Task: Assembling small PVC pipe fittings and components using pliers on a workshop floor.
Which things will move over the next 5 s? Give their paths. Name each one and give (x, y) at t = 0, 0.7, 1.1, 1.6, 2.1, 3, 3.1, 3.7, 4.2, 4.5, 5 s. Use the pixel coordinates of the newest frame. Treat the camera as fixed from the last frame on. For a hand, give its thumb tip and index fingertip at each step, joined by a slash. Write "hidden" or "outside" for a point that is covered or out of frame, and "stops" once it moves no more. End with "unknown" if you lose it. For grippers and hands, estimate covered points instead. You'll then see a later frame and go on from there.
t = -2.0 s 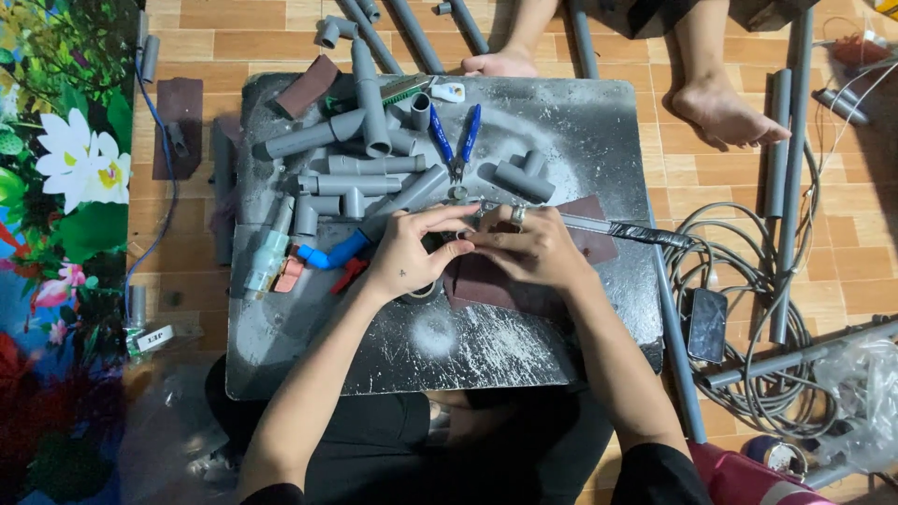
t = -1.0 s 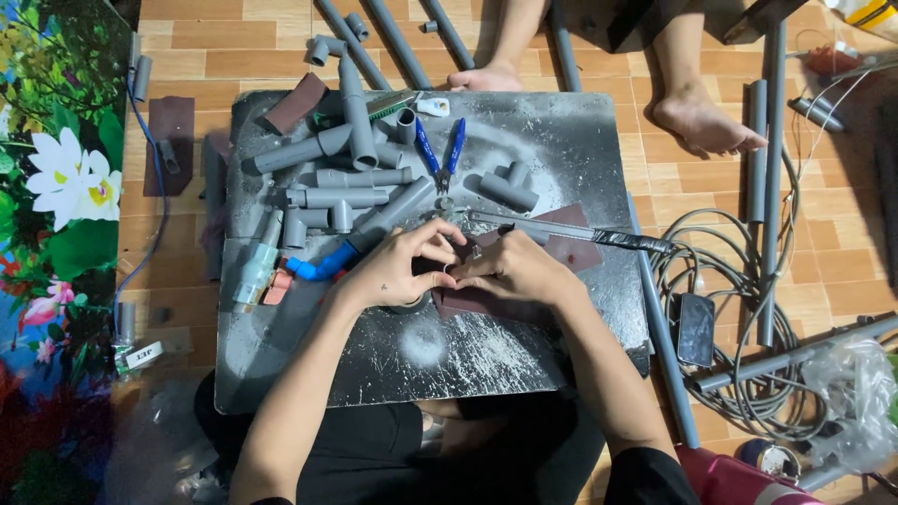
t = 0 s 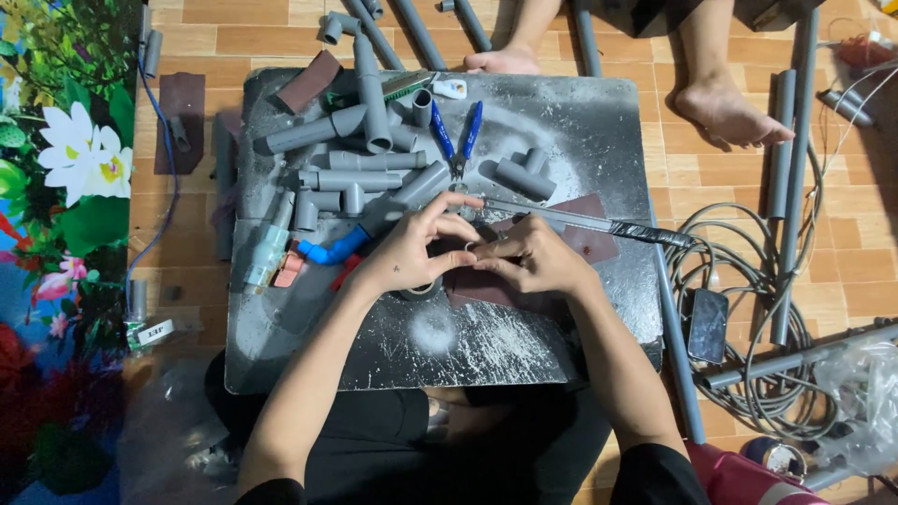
short grey PVC pipe piece: (471, 248) (508, 212) (506, 213) (501, 214) (496, 219) (499, 202) (503, 196) (488, 181) (502, 176) (503, 180) (500, 187)
left hand: (480, 259)/(482, 209) (446, 196)/(447, 189) (446, 204)/(451, 197) (452, 212)/(464, 199) (458, 216)/(466, 203) (450, 202)/(452, 192) (450, 200)/(453, 193) (474, 217)/(476, 208) (484, 229)/(463, 201) (476, 220)/(458, 205) (478, 223)/(453, 208)
right hand: (476, 267)/(469, 267) (508, 226)/(501, 221) (503, 227)/(497, 222) (501, 230)/(495, 224) (500, 233)/(495, 228) (493, 214)/(489, 211) (498, 210)/(492, 200) (484, 211)/(484, 180) (490, 216)/(501, 176) (491, 217)/(503, 176) (486, 219)/(494, 185)

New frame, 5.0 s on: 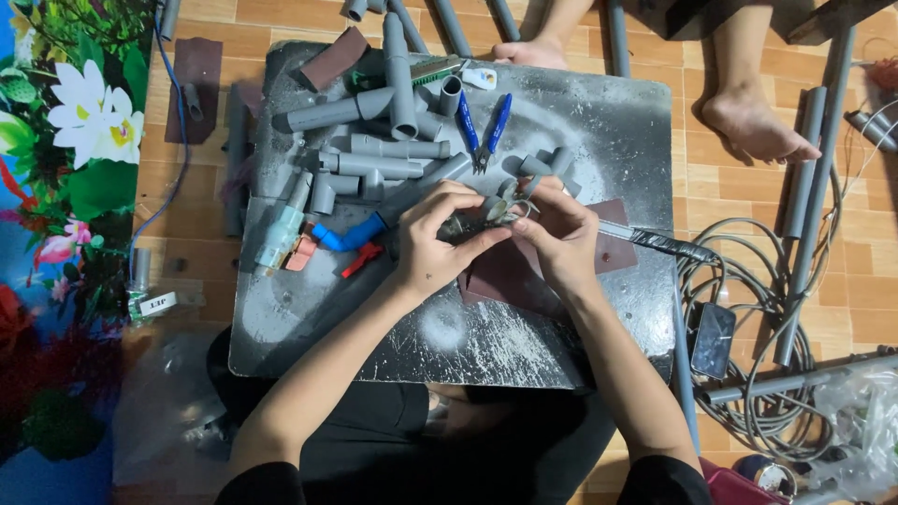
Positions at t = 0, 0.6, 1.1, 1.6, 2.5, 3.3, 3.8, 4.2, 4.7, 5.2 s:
left hand: (511, 224)/(485, 206) (504, 215)/(484, 210) (502, 216)/(488, 211) (494, 206)/(480, 202) (473, 198)/(481, 180) (499, 220)/(501, 198) (496, 226)/(501, 209) (496, 213)/(491, 188) (493, 215)/(495, 188) (493, 214)/(501, 196)
right hand: (514, 219)/(525, 184) (501, 218)/(518, 192) (501, 220)/(518, 192) (507, 226)/(517, 192) (511, 209)/(510, 207) (497, 226)/(496, 207) (498, 234)/(496, 220) (494, 235)/(497, 194) (506, 222)/(510, 176) (509, 223)/(513, 174)

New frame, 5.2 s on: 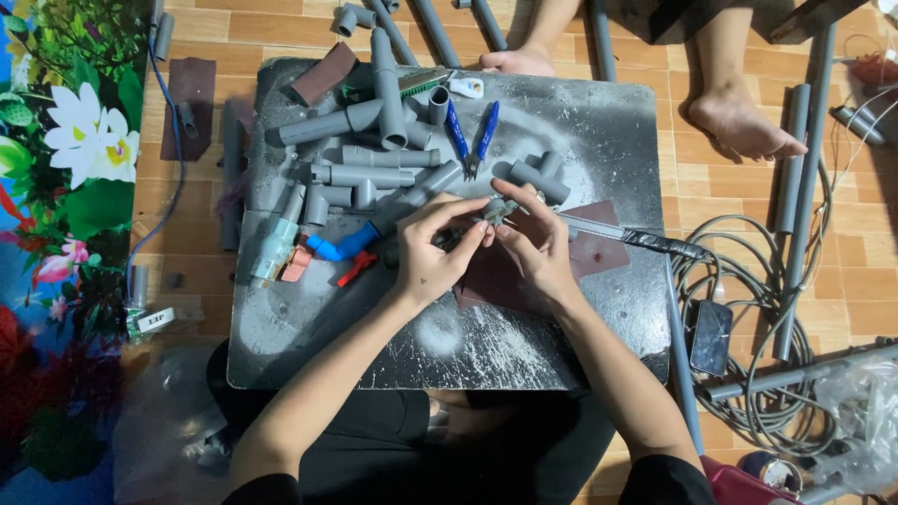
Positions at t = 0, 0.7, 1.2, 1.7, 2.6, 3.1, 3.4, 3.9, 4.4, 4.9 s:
small grey PVC cluster of round caps: (495, 210) (497, 211) (495, 212) (491, 214) (494, 217) (493, 217) (493, 217) (486, 206) (481, 202) (468, 194)
left hand: (481, 218)/(488, 200) (484, 218)/(492, 198) (504, 254)/(492, 190) (485, 232)/(490, 192) (490, 229)/(494, 193) (490, 232)/(495, 196) (494, 229)/(500, 185) (494, 228)/(472, 169) (461, 198)/(477, 173) (459, 196)/(460, 165)
right hand: (498, 226)/(500, 178) (496, 231)/(499, 180) (502, 223)/(500, 189) (493, 222)/(492, 191) (491, 221)/(492, 195) (489, 218)/(493, 195) (495, 216)/(496, 196) (517, 207)/(506, 186) (520, 209)/(502, 194) (557, 207)/(547, 167)

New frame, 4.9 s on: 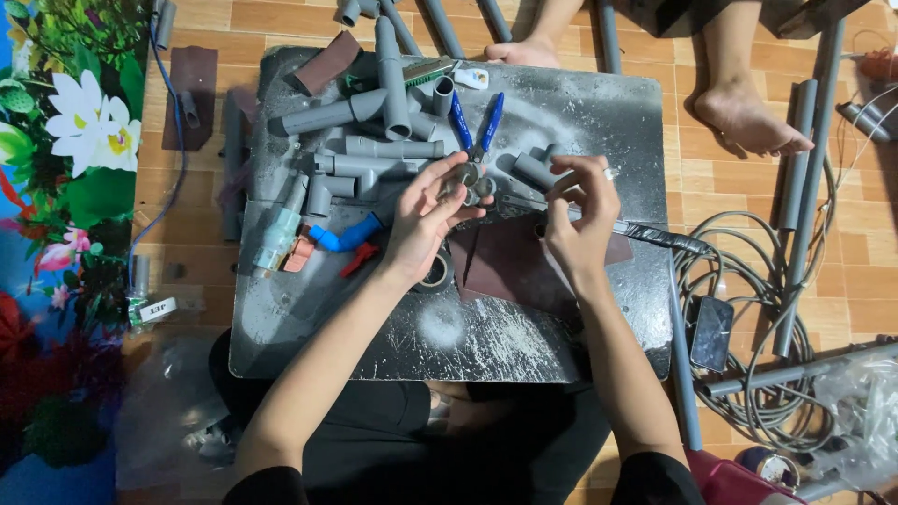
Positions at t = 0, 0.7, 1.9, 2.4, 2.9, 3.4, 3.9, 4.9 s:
small grey PVC cluster of round caps: (473, 185) (483, 184) (483, 206) (464, 184) (480, 192) (512, 175) (518, 169) (518, 169)
short grey PVC pipe piece: (540, 229) (540, 229) hidden hidden hidden hidden hidden (560, 226)
grey PVC tee fitting: (539, 168) (539, 168) (539, 168) (539, 168) (539, 168) (539, 168) (563, 156) (569, 161)
maroon sandpaper sheet: (512, 265) (512, 265) (512, 265) (512, 265) (512, 265) (512, 265) (512, 265) (540, 278)
left hand: (463, 187)/(464, 156) (484, 196)/(475, 155) (497, 217)/(493, 182) (473, 191)/(467, 165) (491, 207)/(483, 170) (469, 198)/(475, 170) (465, 191)/(471, 185) (515, 248)/(512, 246)
right hand: (562, 199)/(552, 159) (509, 217)/(511, 168) (493, 215)/(500, 198) (535, 187)/(523, 186) (498, 215)/(494, 186) (512, 194)/(525, 178) (536, 186)/(545, 166) (561, 233)/(564, 213)

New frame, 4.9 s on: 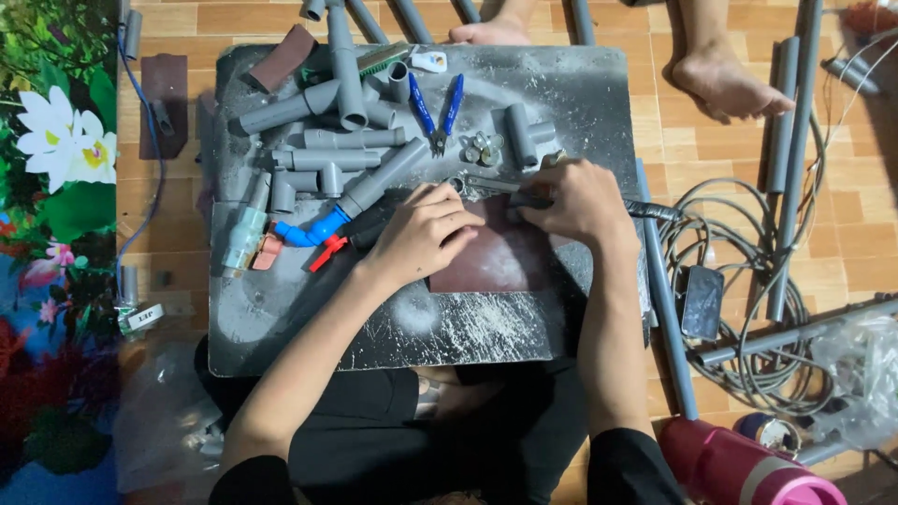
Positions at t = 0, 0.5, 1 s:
short grey PVC pipe piece: (522, 203) (543, 175) (486, 192)
maroon sandpaper sheet: (491, 254) (511, 261) (484, 256)
left hand: (476, 228)/(474, 226) (517, 238)/(510, 219) (426, 231)/(427, 212)
right hand: (523, 210)/(526, 190) (535, 185)/(547, 168) (490, 212)/(486, 193)

